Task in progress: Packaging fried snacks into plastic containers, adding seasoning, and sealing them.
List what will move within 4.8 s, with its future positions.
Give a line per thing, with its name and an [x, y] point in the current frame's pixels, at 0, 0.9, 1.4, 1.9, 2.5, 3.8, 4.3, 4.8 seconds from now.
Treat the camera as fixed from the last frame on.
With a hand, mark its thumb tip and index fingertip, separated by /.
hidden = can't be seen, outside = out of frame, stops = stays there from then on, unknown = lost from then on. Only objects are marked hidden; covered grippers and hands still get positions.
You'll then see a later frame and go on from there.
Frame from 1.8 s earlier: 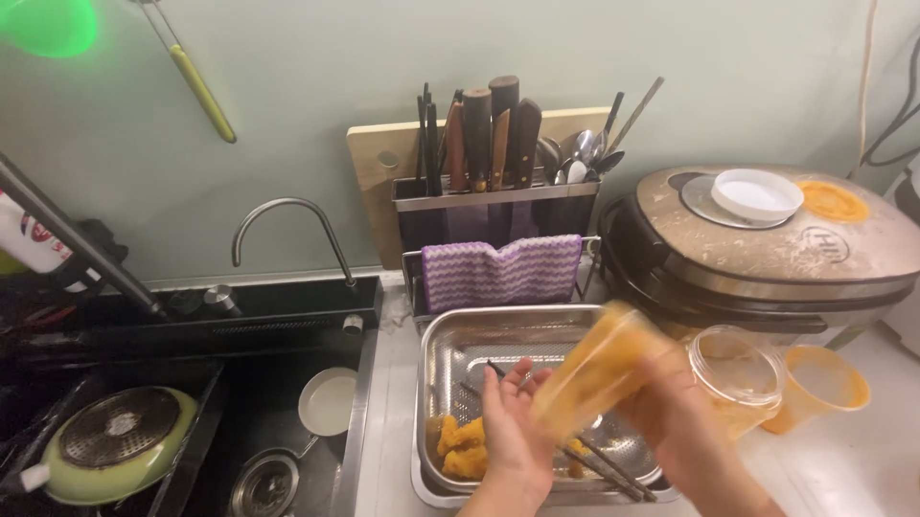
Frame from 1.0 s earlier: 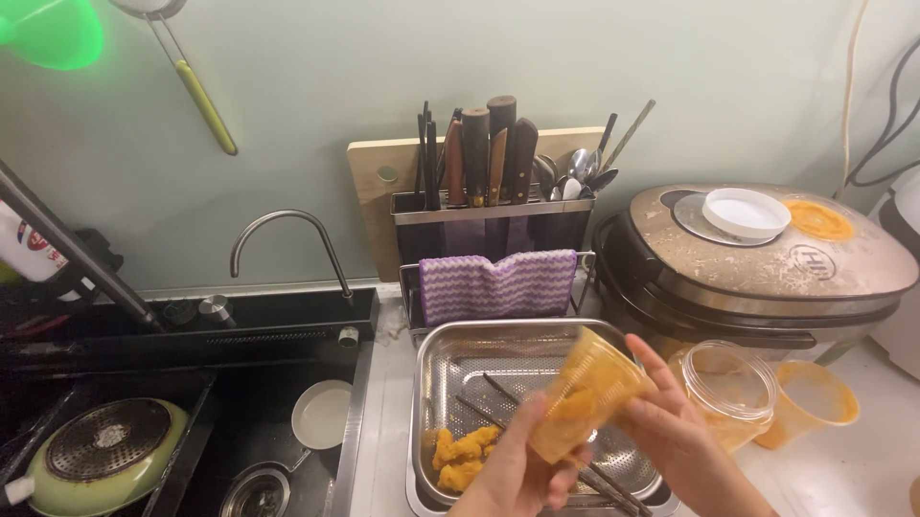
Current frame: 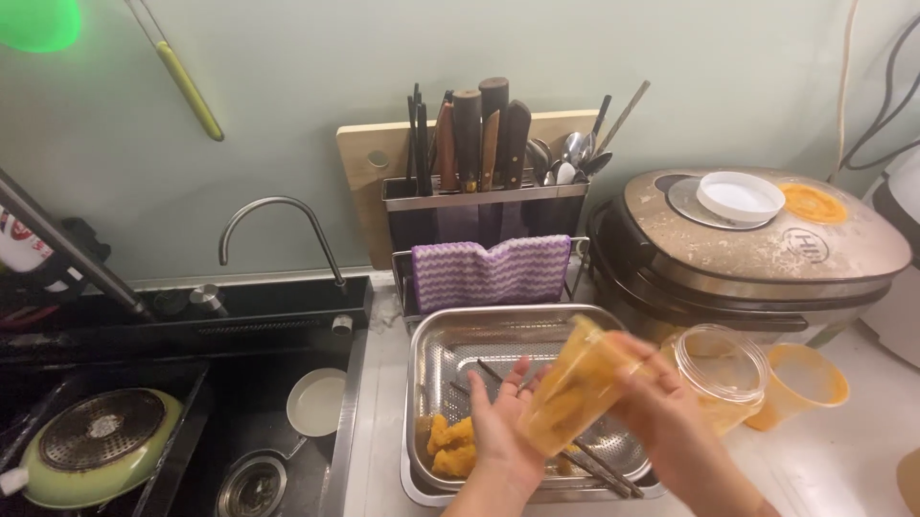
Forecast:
clear plastic cup: [575, 388] [643, 350] [596, 398] [623, 367] [599, 390] [824, 494] [806, 455] [773, 439]
powder-coated round plastic lid: [607, 343] [691, 325] [631, 355] [667, 326] [630, 336] [859, 497] [843, 453] [784, 468]
left hand: [468, 374]/[530, 361] [545, 389]/[546, 377] [552, 385]/[616, 430] [492, 370]/[551, 371] [514, 367]/[557, 371] outside/[811, 496] [829, 490]/[788, 446] [773, 495]/[738, 409]
right hand: [619, 370]/[605, 343] [680, 345]/[655, 318] [649, 392]/[632, 338] [681, 356]/[647, 328] [676, 354]/[656, 329] [879, 479]/[822, 445] [878, 452]/[819, 414] [818, 479]/[823, 480]

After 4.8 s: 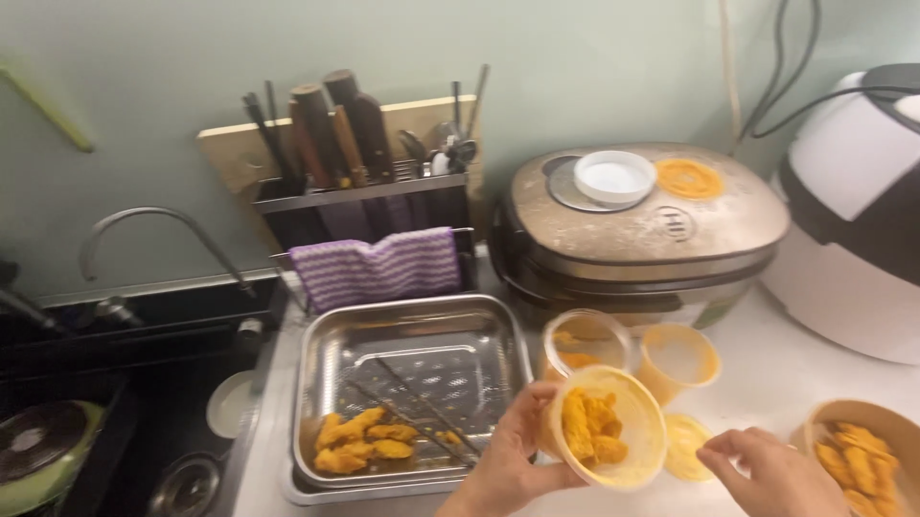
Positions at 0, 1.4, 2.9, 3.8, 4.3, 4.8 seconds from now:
clear plastic cup: [602, 427] [758, 430] [831, 427] [824, 430] [825, 426] [798, 410]
powder-coated round plastic lid: [686, 447] hidden [769, 402] stops
pair of long dark chopsticks: [414, 416] outside outside outside outside outside
left hand: [593, 482]/[577, 397] [766, 482]/[727, 401] [830, 467]/[808, 390] [804, 461]/[810, 394] [808, 460]/[814, 396] [795, 444]/[785, 379]
right hand: [707, 457]/[717, 457] outside outside outside outside outside

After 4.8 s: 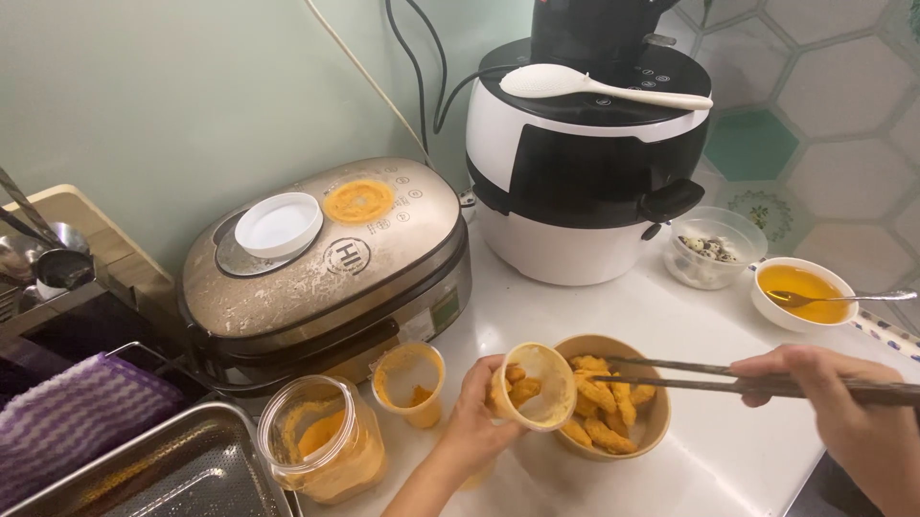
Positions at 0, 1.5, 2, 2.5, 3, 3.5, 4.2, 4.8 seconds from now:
clear plastic cup: [533, 386] [556, 403] [514, 381] [549, 406] [526, 386] [529, 394] [526, 392] [525, 407]
pair of long dark chopsticks: [762, 382] [672, 410] [766, 367] [684, 413] [708, 375] [732, 359] [695, 395] [733, 372]
left hand: [540, 420]/[517, 362] [556, 432]/[536, 368] [513, 415]/[488, 358] [555, 436]/[538, 371] [529, 428]/[503, 363] [537, 430]/[514, 364] [533, 429]/[512, 365] [534, 432]/[515, 376]
right hand: [775, 355]/[746, 376] [648, 387]/[628, 404] [791, 309]/[747, 348] [652, 385]/[630, 398] [750, 336]/[694, 373] [767, 319]/[725, 350] [693, 374]/[645, 397] [754, 338]/[728, 355]

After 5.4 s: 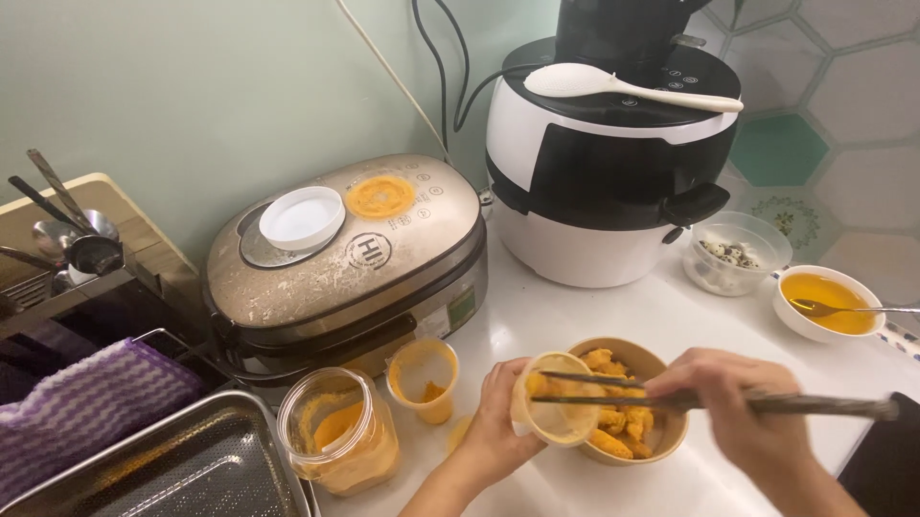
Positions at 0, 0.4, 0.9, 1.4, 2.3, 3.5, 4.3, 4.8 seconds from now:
clear plastic cup: [555, 399] [533, 402] [537, 415] [696, 411] outside [417, 500] [446, 371] [443, 348]
pair of long dark chopsticks: [712, 398] [736, 377] [667, 355] [917, 411] outside [712, 396] [558, 347] [655, 338]
brown paper bowl: [625, 402] [625, 402] [618, 406] [824, 436] outside hidden hidden hidden
brown paper bowl: hidden hidden hidden hidden outside [626, 425] [586, 456] [586, 456]
left hand: [558, 432]/[539, 367] [539, 447]/[523, 375] [548, 463]/[545, 400] outside/[698, 465] outside outside/[399, 470] [426, 414]/[415, 352] [434, 392]/[410, 334]
right hand: [695, 367]/[663, 393] [705, 345]/[700, 372] [670, 368]/[670, 365] outside/[908, 424] outside [685, 427]/[715, 411] [518, 345]/[525, 345] [621, 261]/[602, 278]

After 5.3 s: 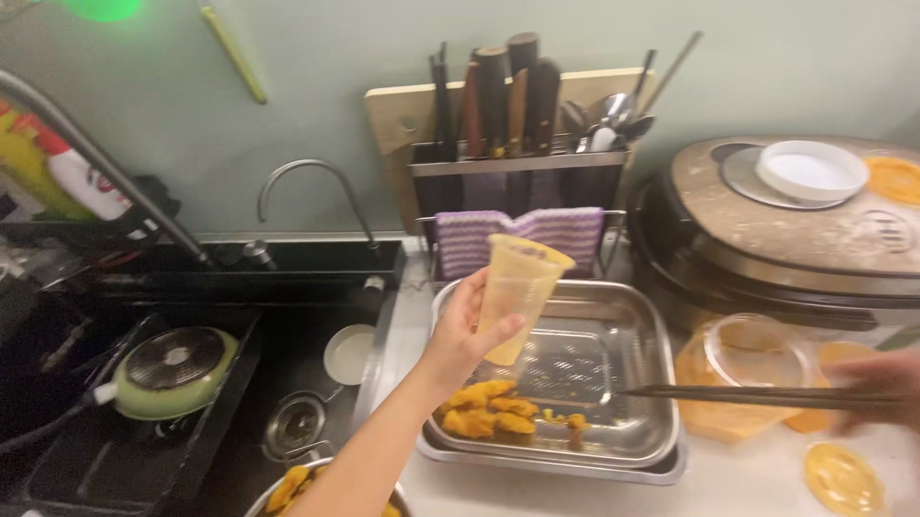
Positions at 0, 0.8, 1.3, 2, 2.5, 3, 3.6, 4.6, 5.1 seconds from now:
clear plastic cup: [517, 294] [478, 350] [442, 324] [448, 324] [448, 332] [449, 320] [468, 333] [435, 325] [467, 338]
pair of long dark chopsticks: [776, 396] [681, 343] [568, 385] [657, 316] [628, 361] [659, 318] [687, 331] [608, 379] [687, 358]
left hand: [519, 321]/[504, 270] [457, 386]/[453, 325] [437, 362]/[414, 308] [437, 363]/[418, 300] [439, 370]/[421, 304] [450, 355]/[425, 302] [467, 374]/[444, 313] [448, 366]/[419, 311] [469, 377]/[443, 314]
right hand: [863, 404]/[842, 397] [726, 314]/[691, 333] [557, 364]/[551, 367] [730, 278]/[685, 306] [627, 333]/[608, 352] [698, 298]/[680, 308] [736, 296]/[699, 319] [600, 361]/[594, 370] [698, 318]/[673, 347]

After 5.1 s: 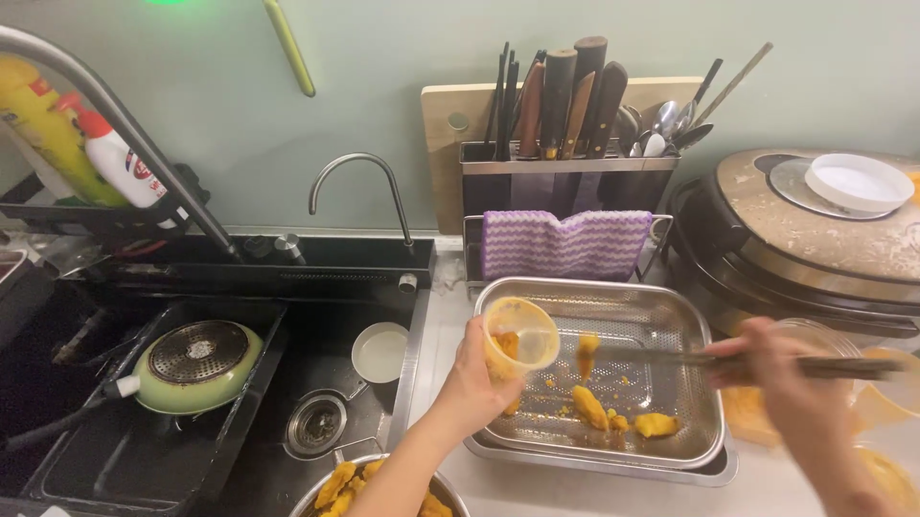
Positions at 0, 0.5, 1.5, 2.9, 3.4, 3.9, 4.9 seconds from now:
clear plastic cup: [517, 339] [503, 338] [484, 325] [551, 363] [527, 347] [425, 304] [400, 285]
pair of long dark chopsticks: [740, 362] [763, 356] [641, 372] [777, 380] [735, 300] [446, 460] [717, 433]
round metal strainer of fried snacks: [378, 495] [378, 495] [378, 495] [378, 495] [378, 495] outside [553, 367]
left hand: [520, 378]/[492, 315] [532, 380]/[492, 312] [516, 358]/[468, 297] [568, 406]/[542, 329] [549, 388]/[515, 315] [452, 337]/[409, 273] [437, 317]/[393, 247]
right hand: [754, 322]/[722, 351] [758, 320]/[734, 328] [650, 354]/[636, 359] [779, 355]/[760, 367] [814, 263]/[750, 286] [452, 486]/[451, 480] [641, 364]/[634, 363]

